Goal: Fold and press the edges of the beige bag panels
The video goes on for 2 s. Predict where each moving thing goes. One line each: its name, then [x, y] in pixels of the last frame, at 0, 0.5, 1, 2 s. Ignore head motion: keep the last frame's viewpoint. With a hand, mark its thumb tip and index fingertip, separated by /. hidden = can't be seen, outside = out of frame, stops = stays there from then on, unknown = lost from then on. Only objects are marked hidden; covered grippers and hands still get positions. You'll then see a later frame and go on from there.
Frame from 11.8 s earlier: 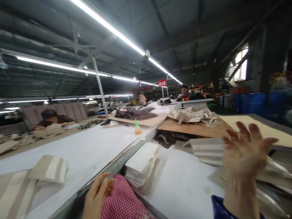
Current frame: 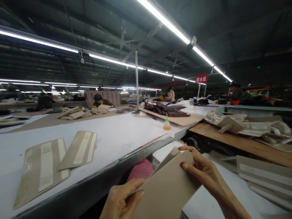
beige bag panel with rounded corners: [165, 189] [169, 189] [168, 190] [175, 191]
right hand: [181, 161]/[180, 161] [184, 163]/[184, 164] [186, 164]/[188, 168] [186, 173]/[192, 181]

